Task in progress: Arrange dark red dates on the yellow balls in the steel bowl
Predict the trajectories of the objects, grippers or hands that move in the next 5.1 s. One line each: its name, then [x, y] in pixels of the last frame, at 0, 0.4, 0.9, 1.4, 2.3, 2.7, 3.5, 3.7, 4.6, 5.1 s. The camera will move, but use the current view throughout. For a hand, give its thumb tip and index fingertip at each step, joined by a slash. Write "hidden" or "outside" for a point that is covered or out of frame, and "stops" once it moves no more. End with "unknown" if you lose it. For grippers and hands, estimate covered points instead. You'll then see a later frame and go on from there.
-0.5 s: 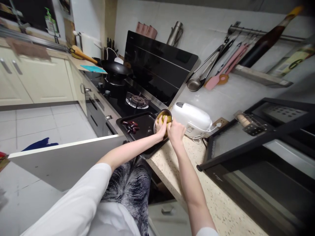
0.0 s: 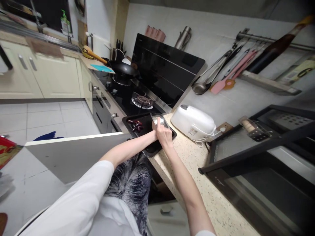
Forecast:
steel bowl: [160, 123] [160, 124] [173, 119] [180, 156] [183, 166] stops
yellow round fruit: hidden hidden hidden hidden [162, 127] [180, 156] [175, 160] stops
right hand: [160, 129]/[158, 117] [164, 130]/[160, 118] [182, 125]/[185, 118] [191, 154]/[192, 157] [189, 151]/[188, 150] [179, 157]/[178, 149] [176, 162]/[175, 156] [175, 162]/[173, 156] [175, 165]/[171, 157] [175, 163]/[174, 158]

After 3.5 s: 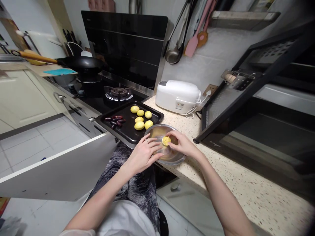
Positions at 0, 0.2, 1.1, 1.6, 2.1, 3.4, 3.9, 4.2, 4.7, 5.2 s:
yellow round fruit: [139, 126] [139, 126] [139, 125] [139, 125] [164, 144] [169, 150] [169, 151] [171, 153] stops
yellow round fruit: [149, 125] [149, 125] [149, 125] [149, 125] [149, 125] [149, 125] [150, 125] [150, 125] [147, 121] [162, 150]
left hand: [163, 154]/[166, 149] [163, 154]/[166, 150] [142, 130]/[148, 125] [137, 129]/[142, 122] [165, 149]/[169, 140] [165, 160]/[162, 164] [151, 128]/[155, 124] [148, 128]/[156, 123] [150, 125]/[152, 119] [162, 156]/[169, 147]
right hand: [168, 143]/[165, 137] [167, 144]/[163, 139] [169, 146]/[162, 140] [167, 145]/[164, 140] [168, 140]/[165, 137] [171, 156]/[166, 146] [172, 157]/[164, 147] [173, 159]/[164, 150] [172, 161]/[165, 151] [171, 158]/[165, 146]

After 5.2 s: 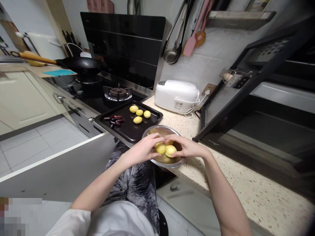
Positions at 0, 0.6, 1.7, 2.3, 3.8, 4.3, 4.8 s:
yellow round fruit: [160, 149] [162, 153] [163, 156] stops
yellow round fruit: [138, 120] [138, 120] [139, 120] [143, 121] [154, 148] stops
yellow round fruit: [147, 114] [147, 114] [147, 114] [147, 114] [148, 114] [149, 114] [161, 133]
left hand: [160, 155]/[168, 145] [159, 154]/[167, 152] [137, 125]/[143, 120] [146, 125]/[147, 116] [147, 117]/[152, 111] [148, 118]/[151, 113] [163, 137]/[162, 131]

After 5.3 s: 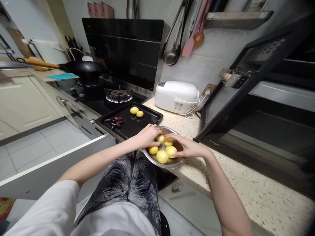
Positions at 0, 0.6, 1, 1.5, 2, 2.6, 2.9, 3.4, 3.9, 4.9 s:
yellow round fruit: [140, 114] [140, 114] [139, 115] [139, 115] [155, 137] [153, 141] stops
yellow round fruit: [134, 111] [134, 111] [134, 111] [134, 111] [134, 111] [134, 111] [134, 111] [136, 111] [151, 123] [164, 144]
left hand: [161, 142]/[162, 137] [162, 134]/[165, 125] [141, 119]/[146, 113] [138, 118]/[141, 115] [158, 142]/[158, 135] [155, 143]/[156, 142] [148, 122]/[151, 118] [135, 116]/[139, 110] [153, 129]/[156, 118] [161, 146]/[169, 141]

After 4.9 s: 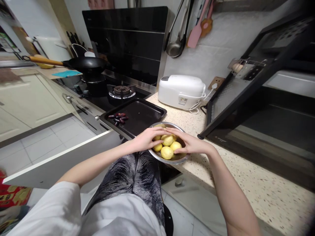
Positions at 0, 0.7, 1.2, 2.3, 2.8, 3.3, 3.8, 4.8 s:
handful of dark red dates: [120, 118] [120, 118] [120, 118] [125, 117] [136, 109] [168, 123] [173, 127] [163, 129]
left hand: [164, 142]/[173, 137] [163, 141]/[169, 135] [127, 124]/[123, 111] [129, 120]/[130, 119] [143, 112]/[142, 112] [169, 121]/[166, 121] [169, 123]/[169, 124] [165, 123]/[165, 123]
right hand: [173, 153]/[164, 130] [173, 152]/[165, 130] [173, 152]/[164, 131] [173, 152]/[164, 131] [172, 138]/[167, 127] [170, 134]/[170, 128] [167, 135]/[172, 130] [178, 126]/[177, 124]

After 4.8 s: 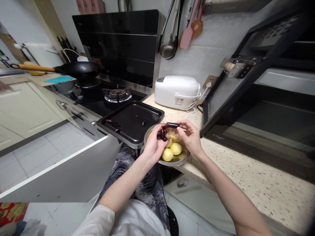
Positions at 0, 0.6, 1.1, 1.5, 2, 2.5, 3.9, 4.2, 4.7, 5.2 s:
handful of dark red dates: [162, 134] [153, 137] [153, 139] [155, 138] [156, 139] [154, 139] [157, 141] [159, 142] stops
dark red date: [172, 125] [175, 128] [169, 133] [169, 133] [168, 133] [168, 133] [168, 133] [168, 133] [168, 133] hidden
dark red date: hidden [156, 130] [157, 132] [165, 136] [168, 139] [171, 159] hidden hidden hidden hidden
left hand: [163, 124]/[163, 125] [154, 132]/[151, 133] [156, 134]/[154, 136] [165, 136]/[164, 139] [166, 138]/[165, 141] [163, 136]/[163, 139] [168, 139]/[166, 139] [171, 141]/[165, 140] [174, 143]/[168, 142] [173, 143]/[168, 136]
right hand: [176, 127]/[176, 125] [175, 131]/[174, 129] [171, 131]/[169, 132] [168, 138]/[167, 132] [170, 137]/[170, 135] [171, 154]/[168, 149] [169, 140]/[168, 136] [165, 146]/[163, 140] [165, 148]/[160, 145] [165, 144]/[161, 138]

